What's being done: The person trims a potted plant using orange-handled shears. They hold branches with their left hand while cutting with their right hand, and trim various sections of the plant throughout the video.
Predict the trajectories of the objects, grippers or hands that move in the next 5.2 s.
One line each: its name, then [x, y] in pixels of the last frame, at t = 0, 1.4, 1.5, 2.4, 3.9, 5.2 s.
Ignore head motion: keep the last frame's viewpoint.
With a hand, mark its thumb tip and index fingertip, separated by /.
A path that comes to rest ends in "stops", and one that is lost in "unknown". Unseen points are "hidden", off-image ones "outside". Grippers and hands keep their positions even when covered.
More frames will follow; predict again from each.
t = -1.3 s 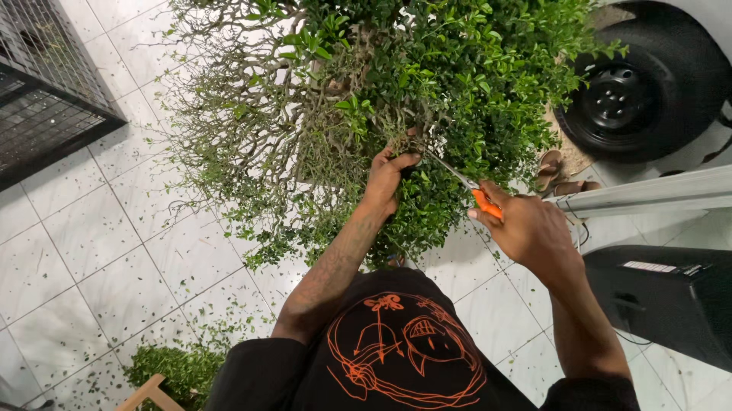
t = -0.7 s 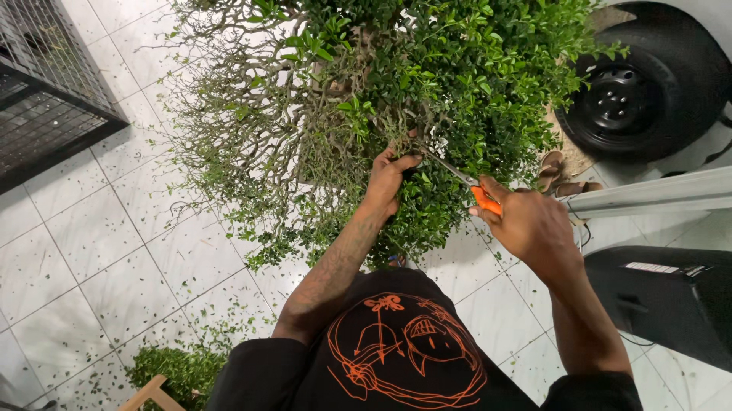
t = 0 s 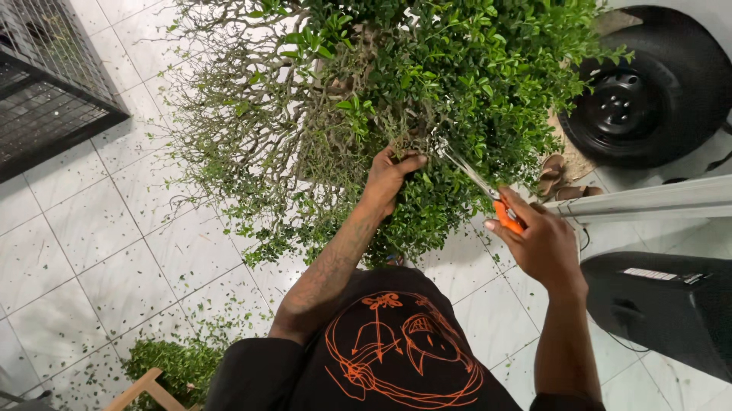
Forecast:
orange-handled shears: [494, 196] [464, 212] [462, 211] [473, 215] [485, 205] [497, 179]
left hand: [426, 160]/[417, 152] [432, 152]/[423, 144] [433, 154]/[424, 144] [417, 164]/[409, 154] [410, 163]/[404, 158] [413, 163]/[401, 150]
right hand: [488, 224]/[500, 186] [455, 235]/[473, 210] [452, 232]/[468, 209] [462, 242]/[475, 220] [481, 230]/[492, 198] [533, 184]/[506, 164]

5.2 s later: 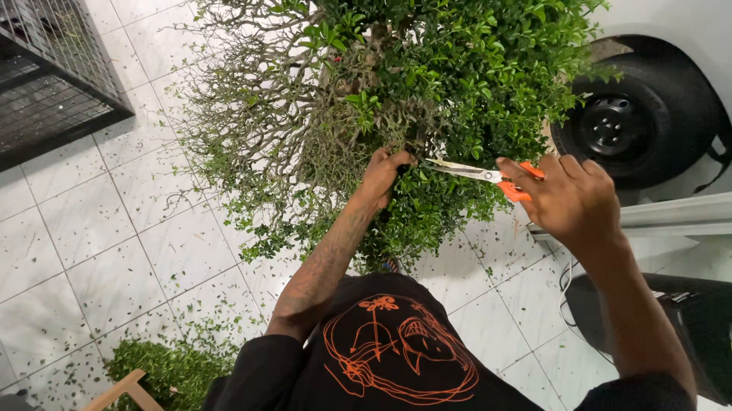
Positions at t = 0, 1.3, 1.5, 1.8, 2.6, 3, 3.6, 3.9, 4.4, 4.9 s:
orange-handled shears: [492, 176] [491, 188] [481, 201] [464, 204] [495, 208] [500, 199] [507, 196] [480, 217] [466, 214] [495, 220]
left hand: [413, 161]/[402, 151] [409, 163]/[408, 164] [409, 161]/[402, 161] [412, 162]/[407, 159] [408, 164]/[405, 159] [415, 161]/[405, 155] [413, 163]/[398, 155] [414, 159]/[401, 163] [413, 159]/[405, 158] [393, 144]/[421, 159]
right hand: [526, 182]/[500, 161] [497, 214]/[496, 180] [475, 233]/[479, 201] [467, 231]/[464, 211] [505, 229]/[506, 200] [527, 205]/[512, 186] [520, 217]/[521, 181] [473, 244]/[481, 215] [456, 237]/[470, 211] [476, 239]/[495, 212]

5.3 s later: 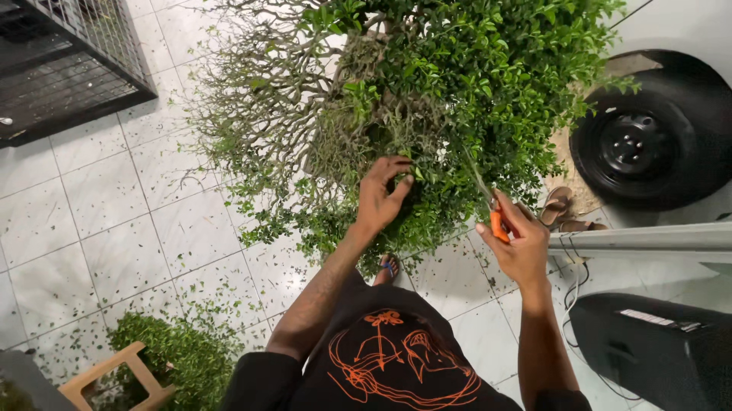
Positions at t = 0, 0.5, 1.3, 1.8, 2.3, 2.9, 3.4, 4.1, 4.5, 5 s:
orange-handled shears: [491, 201] [474, 215] [492, 208] [503, 218] [463, 229] [482, 209] [481, 202] [476, 201] [467, 196] [464, 193]
left hand: [410, 173]/[413, 167] [401, 140]/[394, 146] [402, 136]/[402, 159] [408, 179]/[393, 156] [428, 176]/[412, 167] [426, 173]/[423, 169] [424, 171]/[421, 169] [424, 168]/[416, 162] [413, 159]/[410, 170] [411, 158]/[414, 166]
right hand: [477, 225]/[497, 193] [458, 236]/[478, 207] [477, 232]/[496, 203] [481, 238]/[508, 212] [457, 250]/[474, 226] [493, 236]/[492, 206] [496, 227]/[489, 197] [485, 218]/[484, 196] [474, 216]/[473, 191] [467, 209]/[470, 190]

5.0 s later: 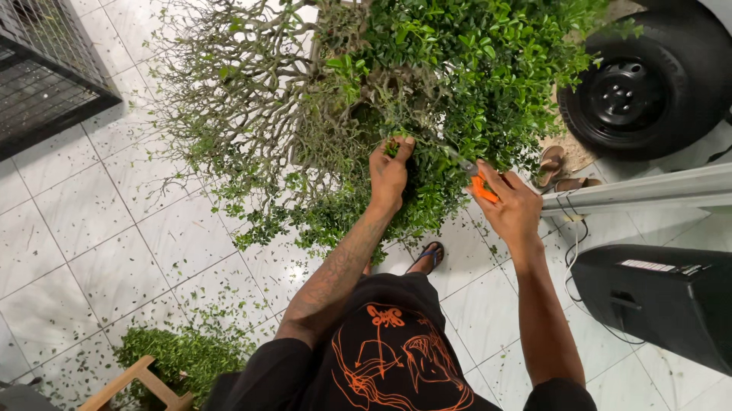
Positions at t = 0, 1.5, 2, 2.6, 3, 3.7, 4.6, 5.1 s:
orange-handled shears: [470, 169] [470, 186] [466, 183] [463, 181] [467, 184] [447, 183] [463, 211] [458, 206]
left hand: [408, 137]/[412, 146] [397, 138]/[404, 137] [402, 143]/[407, 139] [403, 143]/[405, 145] [401, 144]/[399, 140] [393, 140]/[397, 145] [406, 139]/[403, 134] [418, 154]/[420, 153]
right hand: [474, 186]/[477, 166] [475, 217]/[478, 180] [468, 213]/[470, 178] [467, 208]/[468, 181] [467, 216]/[468, 178] [455, 204]/[449, 208] [469, 238]/[465, 227] [453, 228]/[467, 200]

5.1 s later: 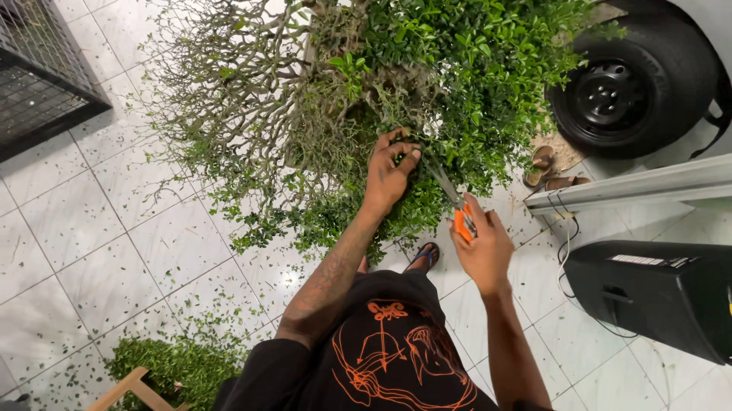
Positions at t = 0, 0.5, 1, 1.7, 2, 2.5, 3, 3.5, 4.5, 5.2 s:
orange-handled shears: [457, 202] [451, 195] [451, 194] [449, 195] [466, 192] [480, 175] [473, 169] [477, 154] [467, 151] [501, 151]
left hand: [417, 151]/[419, 151] [414, 142]/[419, 143] [423, 140]/[422, 143] [421, 138]/[424, 139] [421, 150]/[424, 146] [415, 151]/[419, 146] [411, 156]/[406, 157] [402, 160]/[404, 157] [403, 164]/[401, 162] [432, 161]/[416, 153]
right hand: [453, 224]/[466, 196] [442, 214]/[462, 191] [443, 209]/[464, 193] [442, 214]/[460, 196] [467, 218]/[479, 188] [499, 202]/[491, 168] [494, 194]/[486, 163] [506, 178]/[489, 138] [491, 177]/[475, 138] [527, 174]/[513, 144]

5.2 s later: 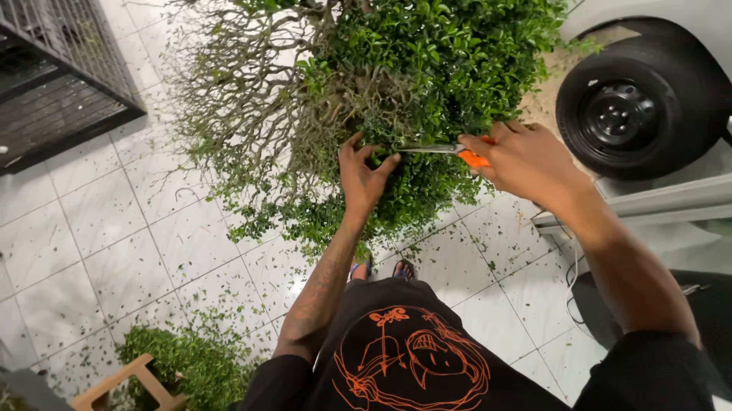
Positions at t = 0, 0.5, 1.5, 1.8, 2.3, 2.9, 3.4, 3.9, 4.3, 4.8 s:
orange-handled shears: [455, 148] [467, 149] [466, 201] [476, 184] [461, 182] [452, 177] [451, 177] [459, 182] [452, 178] [468, 190]
left hand: [397, 157]/[384, 150] [406, 148]/[395, 144] [396, 139]/[380, 126] [392, 145]/[372, 128] [416, 159]/[412, 158] [415, 157]/[419, 159] [415, 157]/[418, 161] [407, 157]/[413, 160] stops
right hand: [478, 170]/[468, 143] [488, 168]/[475, 138] [478, 220]/[480, 219] [479, 209]/[478, 180] [466, 210]/[462, 179] [453, 200]/[458, 169] [457, 202]/[458, 175] [470, 210]/[465, 175] [460, 205]/[460, 173] [469, 216]/[472, 195]

